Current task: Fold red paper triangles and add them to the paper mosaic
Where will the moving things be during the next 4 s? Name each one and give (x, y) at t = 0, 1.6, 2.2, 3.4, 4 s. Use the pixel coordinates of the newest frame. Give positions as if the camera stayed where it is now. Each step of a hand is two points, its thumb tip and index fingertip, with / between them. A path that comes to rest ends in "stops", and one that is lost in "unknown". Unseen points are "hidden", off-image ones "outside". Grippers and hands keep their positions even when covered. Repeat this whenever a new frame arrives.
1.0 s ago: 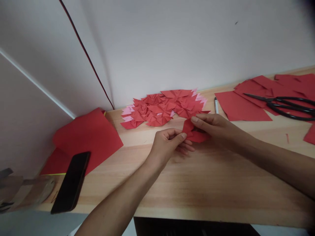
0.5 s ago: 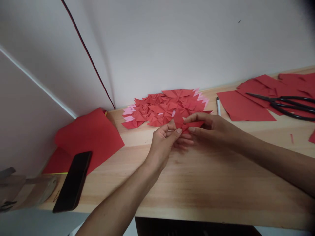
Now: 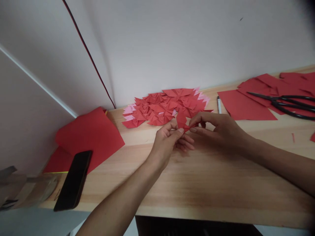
folded red origami piece: (184, 123) (191, 128) (193, 129) stops
left hand: (187, 128)/(183, 131) (193, 134)/(188, 137) (193, 136)/(192, 144) (197, 137)/(196, 144) (193, 135)/(191, 144)
right hand: (191, 129)/(192, 129) (190, 124)/(201, 134) (187, 133)/(197, 140) (189, 134)/(195, 145) (187, 130)/(194, 145)

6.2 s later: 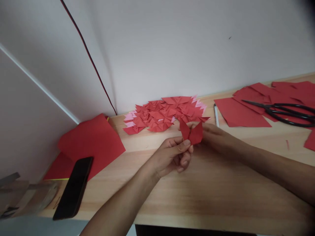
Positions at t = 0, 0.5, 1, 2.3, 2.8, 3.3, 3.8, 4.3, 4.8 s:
folded red origami piece: (191, 133) (185, 129) (182, 131) (182, 131) (181, 131) (185, 130) (185, 130) (185, 131) (185, 133)
left hand: (191, 141)/(189, 152) (188, 139)/(189, 143) (186, 137)/(184, 137) (187, 138)/(185, 136) (187, 138)/(180, 132) (180, 137)/(174, 120) (179, 136)/(179, 130) (180, 137)/(186, 136) (186, 142)/(180, 134)
right hand: (192, 130)/(183, 139) (189, 135)/(190, 140) (184, 138)/(189, 141) (185, 138)/(189, 139) (185, 140)/(187, 141) (186, 136)/(192, 137) (185, 138)/(193, 139) (184, 143)/(190, 143) (185, 145)/(187, 142)

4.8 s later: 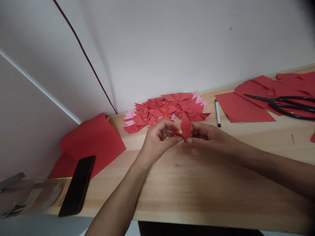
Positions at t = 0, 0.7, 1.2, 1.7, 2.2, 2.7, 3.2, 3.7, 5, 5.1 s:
left hand: (185, 139)/(179, 131) (185, 134)/(180, 132) (184, 132)/(178, 133) (182, 132)/(177, 133) (181, 132)/(176, 133) (181, 132)/(176, 134) (187, 134)/(179, 131) (186, 134)/(184, 136) (184, 131)/(181, 137) (184, 131)/(181, 136)
right hand: (184, 142)/(187, 139) (183, 142)/(190, 140) (183, 141)/(192, 140) (182, 141)/(192, 143) (181, 140)/(191, 144) (182, 144)/(185, 144) (184, 141)/(187, 144) (183, 144)/(191, 146) (188, 131)/(191, 131) (187, 131)/(188, 126)

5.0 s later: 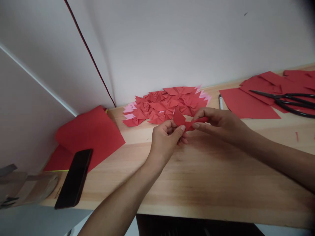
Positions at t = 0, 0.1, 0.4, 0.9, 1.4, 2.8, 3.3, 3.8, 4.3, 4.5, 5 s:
folded red origami piece: (186, 123) (186, 123) (187, 126) (185, 124) (189, 121) (193, 117) (185, 119) (184, 122) (184, 123) (181, 122) (183, 125)
left hand: (188, 125)/(184, 131) (188, 125)/(184, 131) (189, 129)/(186, 132) (187, 126)/(183, 131) (186, 126)/(186, 125) (186, 128)/(188, 125) (187, 125)/(184, 127) (187, 125)/(185, 125) (185, 125)/(182, 126) (183, 125)/(180, 124) (186, 128)/(179, 128)
right hand: (192, 125)/(194, 125) (191, 125)/(192, 120) (190, 127)/(190, 126) (189, 125)/(192, 125) (192, 124)/(193, 120) (192, 125)/(194, 125) (193, 124)/(191, 113) (191, 125)/(193, 125) (192, 124)/(186, 119) (193, 122)/(190, 120) (189, 129)/(189, 122)

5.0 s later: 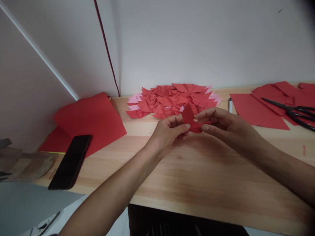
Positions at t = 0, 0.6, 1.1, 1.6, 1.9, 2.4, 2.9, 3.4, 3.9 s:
folded red origami piece: (192, 122) (195, 122) (197, 119) (201, 118) (201, 118) (199, 118) (198, 119) (196, 119) (201, 121)
left hand: (195, 125)/(187, 125) (191, 124)/(190, 124) (194, 125)/(189, 120) (192, 126)/(194, 126) (193, 125)/(193, 125) (191, 126)/(191, 126) (189, 128)/(189, 127) (188, 127)/(189, 126) (192, 128)/(195, 128)
right hand: (199, 127)/(197, 120) (197, 131)/(197, 131) (201, 124)/(201, 124) (201, 127)/(201, 127) (200, 127)/(200, 128) (201, 124)/(203, 128) (198, 124)/(203, 129) (199, 125)/(199, 125) (202, 121)/(196, 123)

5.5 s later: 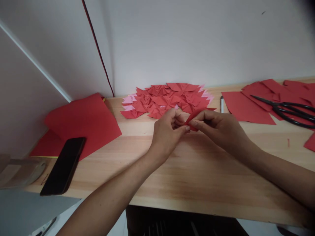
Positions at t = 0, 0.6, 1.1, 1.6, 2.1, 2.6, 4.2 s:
folded red origami piece: (192, 119) (192, 115) (192, 115) (194, 116) (193, 117) (204, 130) (177, 112)
left hand: (189, 128)/(184, 123) (191, 124)/(178, 121) (191, 124)/(177, 123) (192, 123)/(180, 120) (195, 125)/(187, 121) (186, 129)/(195, 129) (182, 119)/(179, 120)
right hand: (191, 122)/(193, 129) (190, 122)/(192, 125) (190, 121)/(194, 124) (191, 122)/(193, 127) (192, 125)/(196, 129) (198, 124)/(196, 122) unknown

